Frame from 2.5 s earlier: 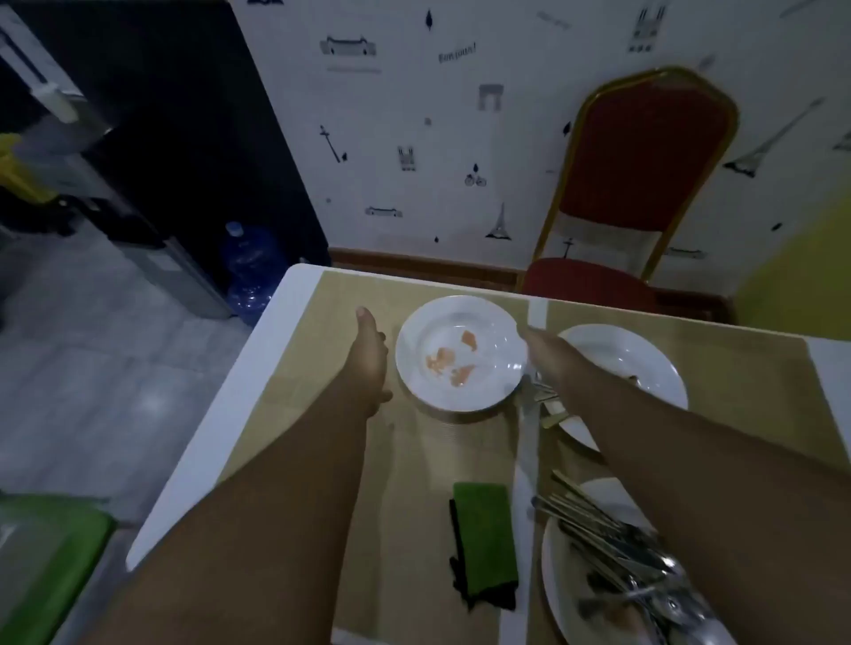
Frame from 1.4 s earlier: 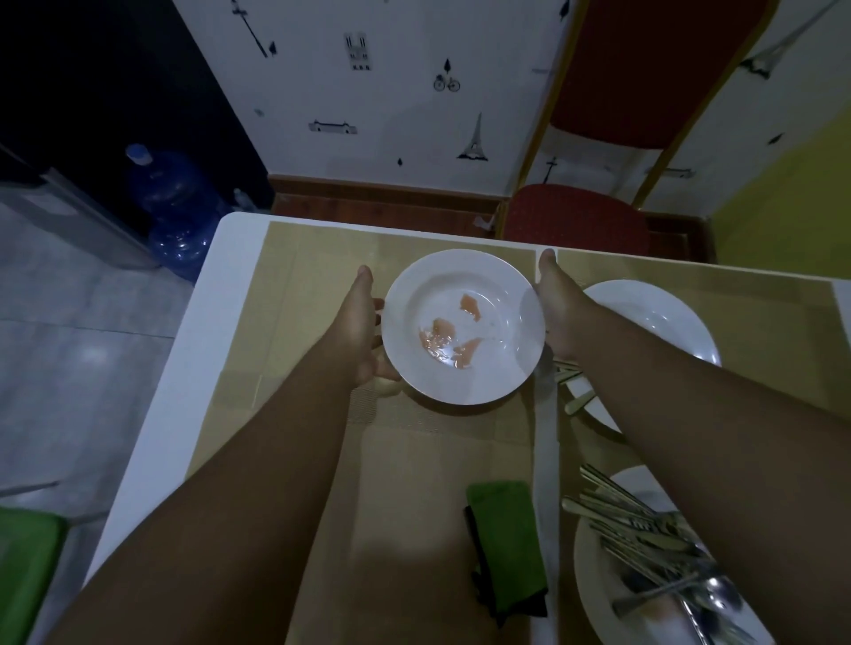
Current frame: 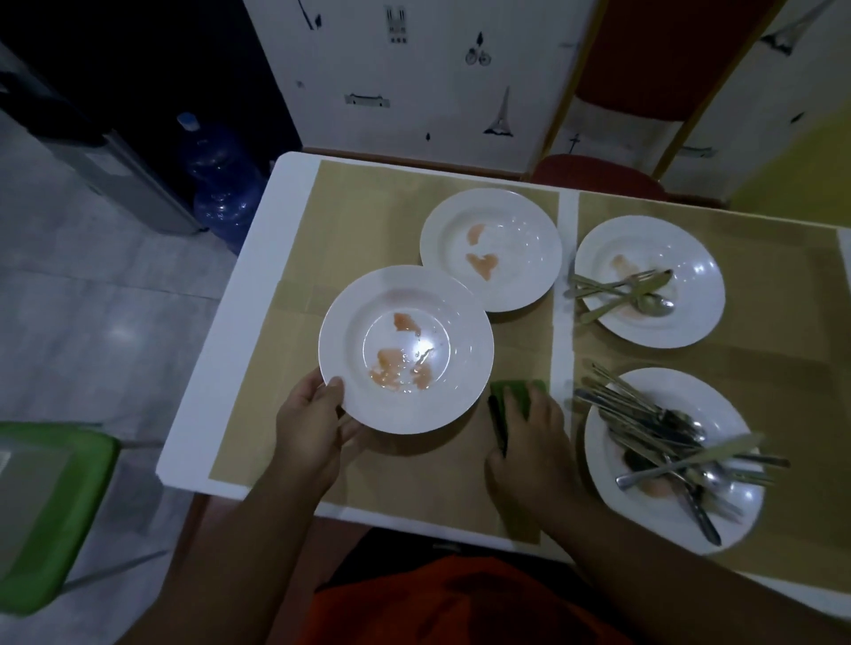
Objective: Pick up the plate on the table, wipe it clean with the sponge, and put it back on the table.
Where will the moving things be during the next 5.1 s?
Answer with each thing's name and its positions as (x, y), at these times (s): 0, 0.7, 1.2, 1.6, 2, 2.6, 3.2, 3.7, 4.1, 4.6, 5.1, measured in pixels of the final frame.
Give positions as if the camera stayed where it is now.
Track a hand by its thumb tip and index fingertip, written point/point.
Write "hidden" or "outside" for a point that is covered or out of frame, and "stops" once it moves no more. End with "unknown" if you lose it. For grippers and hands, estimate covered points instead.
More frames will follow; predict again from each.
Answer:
white deep plate: (406, 348) (431, 367) (466, 384) (482, 364) (493, 387) (481, 381) (489, 382) (506, 390) (482, 385) (511, 392) (468, 372)
green and black sponge: (515, 403) (513, 353) (480, 378) (438, 395) (499, 341) (445, 386) (446, 399) (478, 378) (517, 400) (467, 359) (466, 427)
left hand: (339, 381)/(343, 366) (363, 401)/(366, 382) (389, 415)/(398, 400) (394, 393)/(406, 379) (408, 407)/(417, 389) (395, 400)/(408, 383) (403, 405)/(415, 390) (418, 414)/(429, 398) (400, 407)/(408, 393) (421, 412)/(432, 395) (385, 402)/(400, 392)
right hand: (498, 443)/(513, 384) (523, 381)/(511, 329) (487, 420)/(464, 384) (448, 442)/(420, 401) (504, 380)/(493, 331) (447, 426)/(436, 395) (460, 445)/(437, 405) (494, 413)/(477, 363) (545, 427)/(521, 381) (490, 387)/(476, 339) (500, 459)/(458, 413)

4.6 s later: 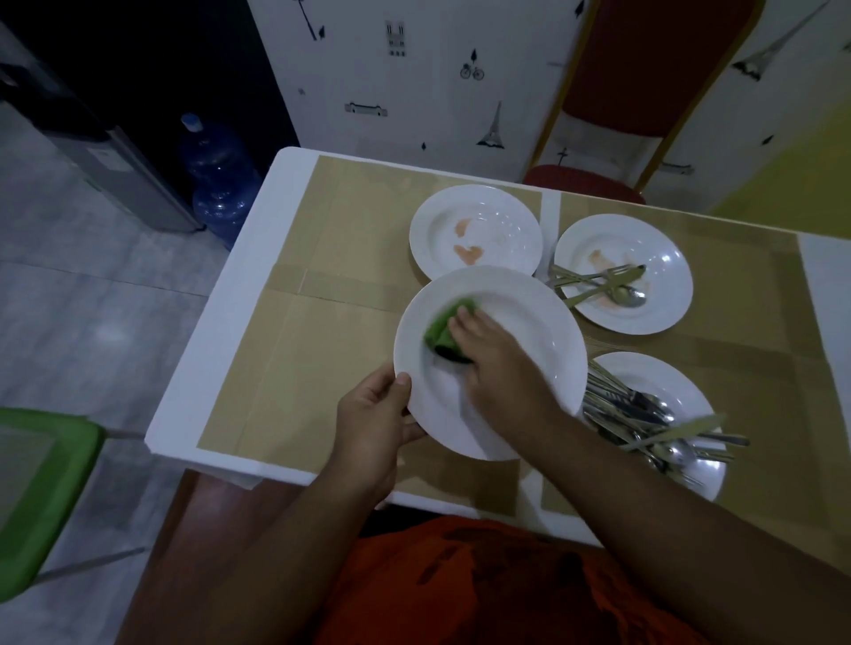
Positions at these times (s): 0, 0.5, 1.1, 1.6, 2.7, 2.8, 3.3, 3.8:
white deep plate: (489, 363) (450, 346) (447, 333) (417, 326) (438, 378) (442, 375) (383, 325) (331, 342)
green and black sponge: (449, 332) (446, 396) (455, 376) (463, 336) (463, 345) (459, 317) (416, 310) (430, 364)
left hand: (404, 378)/(415, 363) (371, 369)/(384, 360) (379, 346)/(368, 330) (370, 335)/(384, 329) (354, 357)/(382, 355) (361, 353)/(388, 352) (349, 306)/(365, 323) (332, 399)/(341, 379)
right hand: (469, 355)/(457, 312) (477, 422)/(438, 378) (466, 401)/(449, 375) (490, 358)/(461, 318) (479, 368)/(465, 323) (474, 335)/(465, 294) (447, 335)/(423, 284) (454, 379)/(436, 341)

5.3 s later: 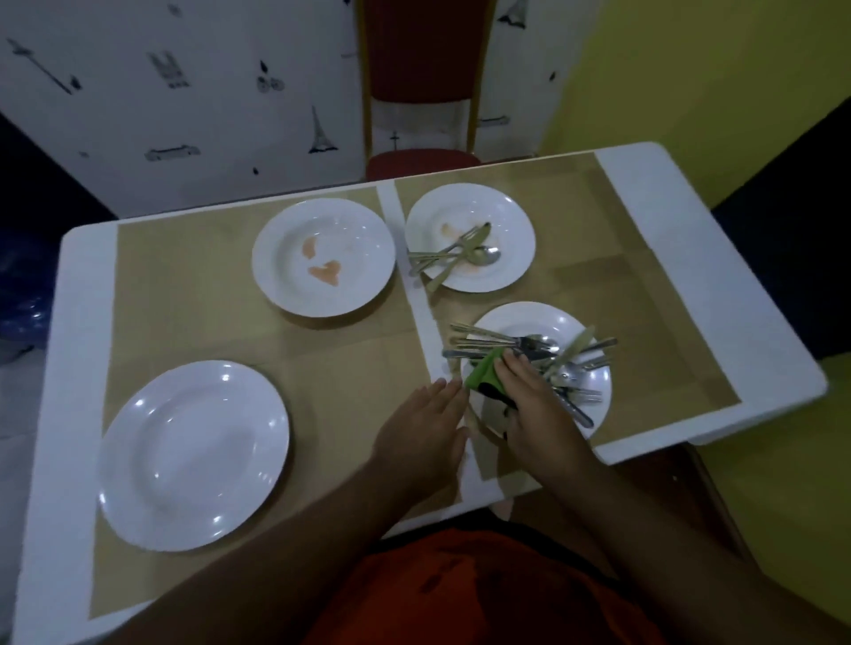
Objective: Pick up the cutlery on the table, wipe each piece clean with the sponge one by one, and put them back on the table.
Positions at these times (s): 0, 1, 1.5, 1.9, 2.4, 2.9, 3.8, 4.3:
green and black sponge: (488, 375) (547, 369) (533, 364) (553, 330) (527, 351) (520, 360) (544, 341) (429, 389)
steel table knife: (565, 356) (561, 344) (519, 382) (522, 376) (510, 382) (512, 371) (509, 383) (400, 419)
left hand: (469, 427)/(467, 384) (532, 389)/(550, 389) (497, 398)/(522, 404) (500, 396)/(514, 407) (500, 370)/(516, 391) (501, 380)/(518, 391) (498, 408)/(507, 418) (405, 435)/(409, 427)
right hand: (516, 402)/(502, 353) (576, 402)/(550, 357) (567, 389)/(539, 340) (582, 361)/(563, 310) (555, 391)/(529, 340) (556, 390)/(521, 341) (582, 365)/(551, 320) (462, 401)/(426, 362)

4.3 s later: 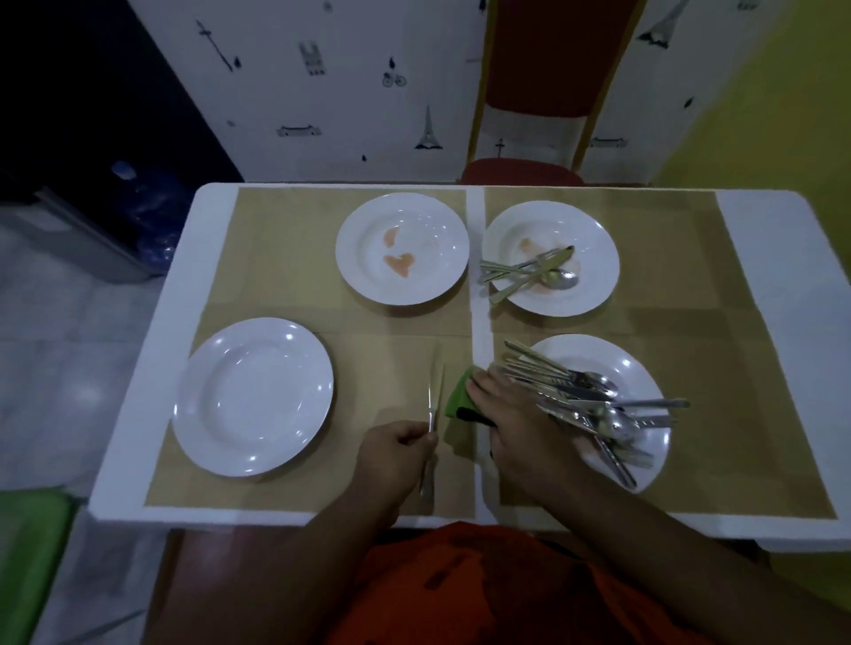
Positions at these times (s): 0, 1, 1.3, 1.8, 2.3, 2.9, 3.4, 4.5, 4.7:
green and black sponge: (467, 398) (425, 417) (417, 426) (438, 409) (535, 399) (605, 416) (622, 410) (641, 423) (638, 424)
steel table knife: (432, 419) (372, 395) stops
left hand: (433, 435)/(439, 429) (377, 458)/(377, 404) (365, 462)/(366, 406) (398, 441)/(398, 395) (506, 428)/(511, 383) (541, 373)/(545, 359) (571, 382)/(563, 372) (570, 414)/(577, 397) (569, 411)/(571, 397)
right hand: (496, 419)/(470, 371) (439, 440)/(426, 399) (428, 454)/(415, 410) (464, 433)/(440, 387) (561, 432)/(547, 380) (628, 452)/(620, 399) (648, 445)/(639, 392) (663, 457)/(662, 408) (660, 459)/(657, 406)

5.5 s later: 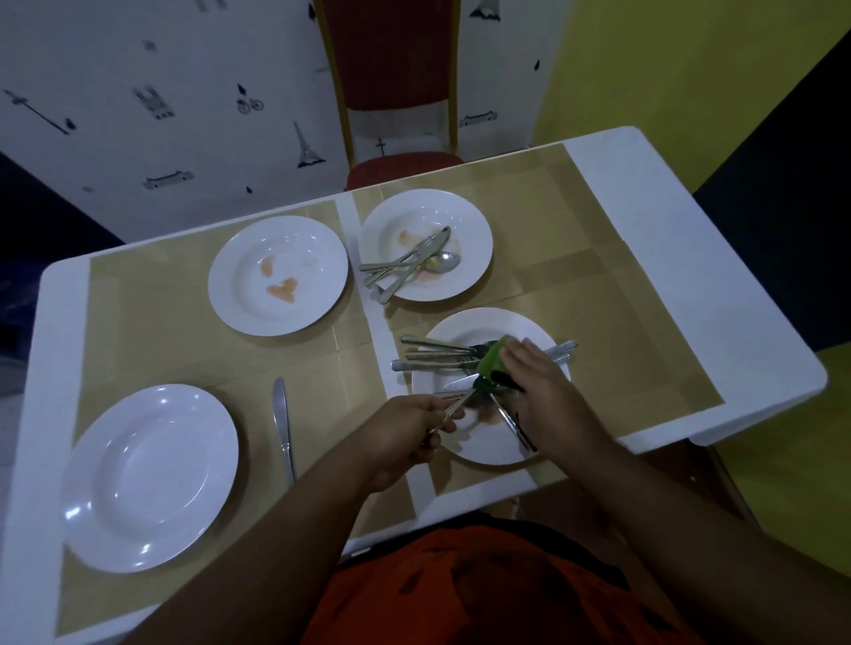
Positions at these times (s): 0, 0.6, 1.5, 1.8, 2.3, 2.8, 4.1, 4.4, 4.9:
green and black sponge: (495, 366) (468, 373) (361, 387) (342, 420) (351, 430) (352, 423) (521, 384) (499, 387) (498, 357)
steel fork: (456, 407) (441, 414) (323, 447) (316, 440) (324, 429) stops
steel spoon: hidden hidden (513, 392) (513, 392) (513, 392) (513, 392) (481, 408) (480, 418) (446, 405)
left hand: (440, 420)/(463, 419) (424, 427)/(445, 428) (330, 454)/(340, 447) (321, 453)/(325, 444) (338, 472)/(320, 413) (341, 470)/(321, 407) (460, 420)/(466, 415) (455, 425)/(469, 435) (428, 426)/(444, 425)
right hand: (524, 392)/(505, 345) (505, 392)/(474, 346) (398, 400)/(361, 361) (381, 429)/(341, 393) (379, 437)/(353, 403) (386, 431)/(355, 398) (550, 409)/(532, 365) (529, 412)/(506, 365) (506, 386)/(504, 342)

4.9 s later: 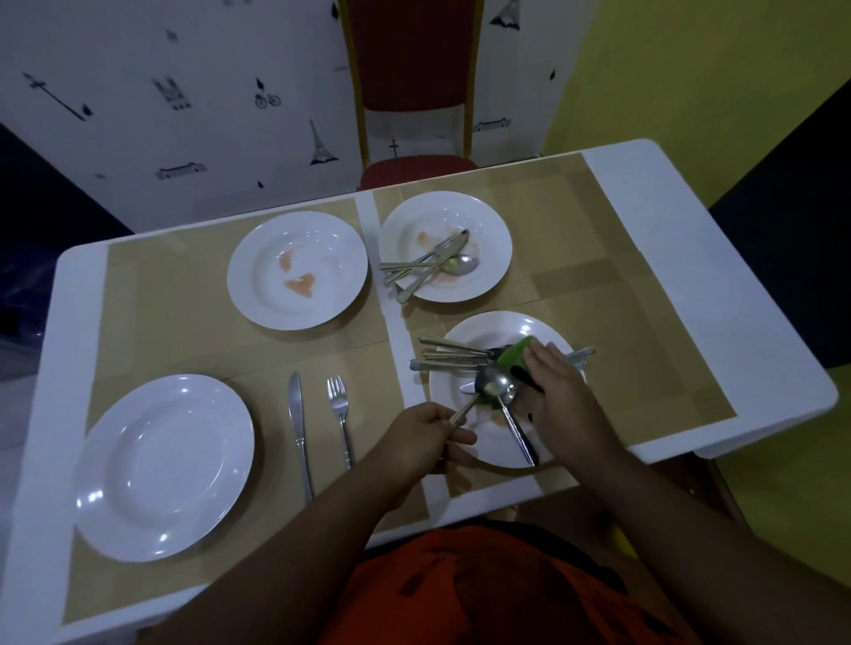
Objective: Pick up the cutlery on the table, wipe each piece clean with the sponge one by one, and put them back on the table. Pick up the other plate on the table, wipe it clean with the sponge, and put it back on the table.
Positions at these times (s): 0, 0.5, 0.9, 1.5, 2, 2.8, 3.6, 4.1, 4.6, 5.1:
white deep plate: (296, 270) (296, 270) (296, 270) (296, 270) (296, 270) (296, 270) (296, 270) (295, 268) (292, 289) (351, 359)
green and black sponge: (519, 360) (476, 372) (507, 356) (449, 368) (407, 402) (417, 397) (337, 312) (298, 303) (287, 327) (379, 341)
steel spoon: (469, 406) (461, 411) (462, 403) (395, 405) (375, 434) stops
left hand: (448, 426)/(463, 426) (445, 417)/(462, 424) (438, 413)/(457, 421) (390, 430)/(400, 430) (373, 445)/(376, 444) (398, 451)/(382, 395) (296, 331)/(270, 328) (272, 313)/(273, 307) (248, 334)/(257, 319) (293, 406)/(304, 387)
right hand: (526, 390)/(526, 346) (515, 404)/(484, 357) (538, 381)/(519, 332) (481, 399)/(455, 352) (440, 417)/(408, 382) (439, 410)/(415, 376) (376, 318)/(338, 287) (326, 310)/(300, 288) (311, 329)/(278, 316) (395, 360)/(378, 334)

